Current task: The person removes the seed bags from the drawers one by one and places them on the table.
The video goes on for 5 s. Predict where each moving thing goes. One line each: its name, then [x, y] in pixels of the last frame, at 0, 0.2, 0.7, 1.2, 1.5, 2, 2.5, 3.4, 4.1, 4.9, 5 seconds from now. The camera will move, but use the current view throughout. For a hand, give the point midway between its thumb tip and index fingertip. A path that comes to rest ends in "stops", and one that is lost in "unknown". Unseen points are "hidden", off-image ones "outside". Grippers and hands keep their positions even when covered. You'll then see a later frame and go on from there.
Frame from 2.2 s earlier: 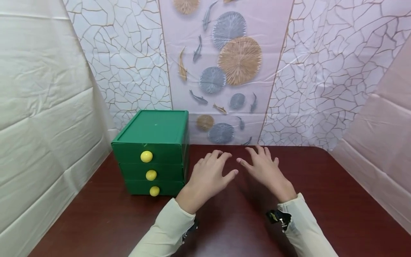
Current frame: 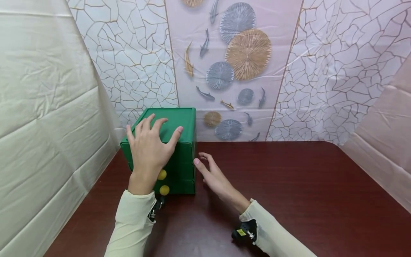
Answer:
green plastic drawer cabinet: [162, 138] [162, 138] [161, 139] [162, 139] [165, 139] [177, 140] [196, 142] [225, 143] stops
green drawer with yellow knob: [158, 152] [158, 152] [157, 152] [159, 153] [163, 153] [176, 154] [195, 157] [226, 157] stops
left hand: [179, 125] [177, 124] [174, 127] [177, 127] [179, 127] [195, 130] [219, 139] [261, 145] [253, 146] [196, 118] [195, 119]
right hand: [201, 155] [202, 153] [198, 150] [196, 152] [202, 150] [212, 153] [230, 153] [257, 153] [260, 154] stops

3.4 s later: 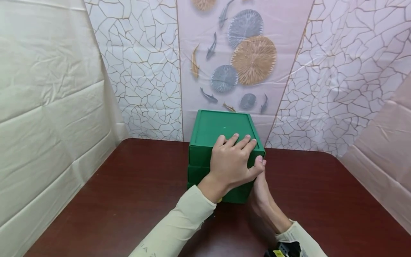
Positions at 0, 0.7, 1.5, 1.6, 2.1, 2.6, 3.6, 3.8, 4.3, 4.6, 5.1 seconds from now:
left hand: [261, 148] [254, 149] [200, 118] [198, 118] [200, 121] [200, 124] [202, 124] unknown
right hand: [257, 156] [260, 158] [260, 158] [260, 158] [265, 153] [270, 149] [222, 163] [224, 164] stops

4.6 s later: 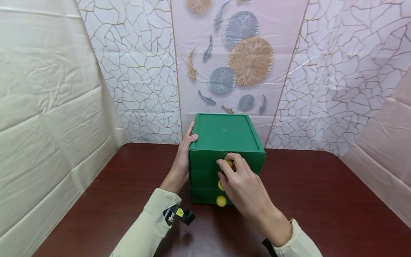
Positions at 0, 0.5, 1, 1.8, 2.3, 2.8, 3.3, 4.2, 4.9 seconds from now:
green drawer with yellow knob: [227, 161] [227, 162] [227, 162] [227, 165] [228, 169] [229, 173] [229, 177] [229, 183] [229, 185]
right hand: [223, 169] [224, 168] [225, 169] [224, 175] [225, 183] [226, 189] [227, 198] [228, 213] [228, 215]

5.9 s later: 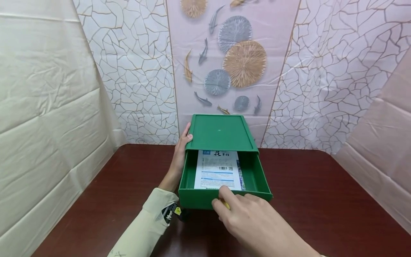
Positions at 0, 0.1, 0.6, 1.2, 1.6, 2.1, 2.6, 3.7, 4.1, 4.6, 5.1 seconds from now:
right hand: [226, 214] [226, 214] [221, 215] [221, 197] [225, 179] [221, 182] [220, 181] [220, 183] [223, 183] [222, 175] [222, 181]

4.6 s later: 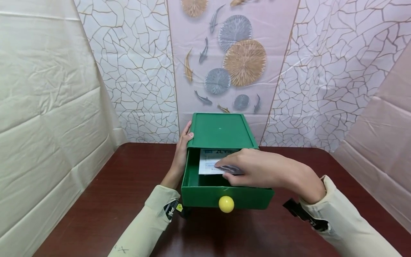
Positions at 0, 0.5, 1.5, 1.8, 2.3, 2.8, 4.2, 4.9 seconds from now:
white seed packet with blue print: [219, 163] [220, 164] [229, 164] [237, 168] [244, 173] [250, 176] [288, 145] [282, 146]
right hand: [224, 172] [224, 178] [242, 168] [248, 176] [258, 185] [266, 189] [299, 159] [291, 151]

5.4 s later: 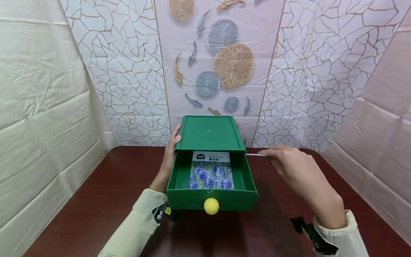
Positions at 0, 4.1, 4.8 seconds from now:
white seed packet with blue print: [258, 155] hidden [257, 179]

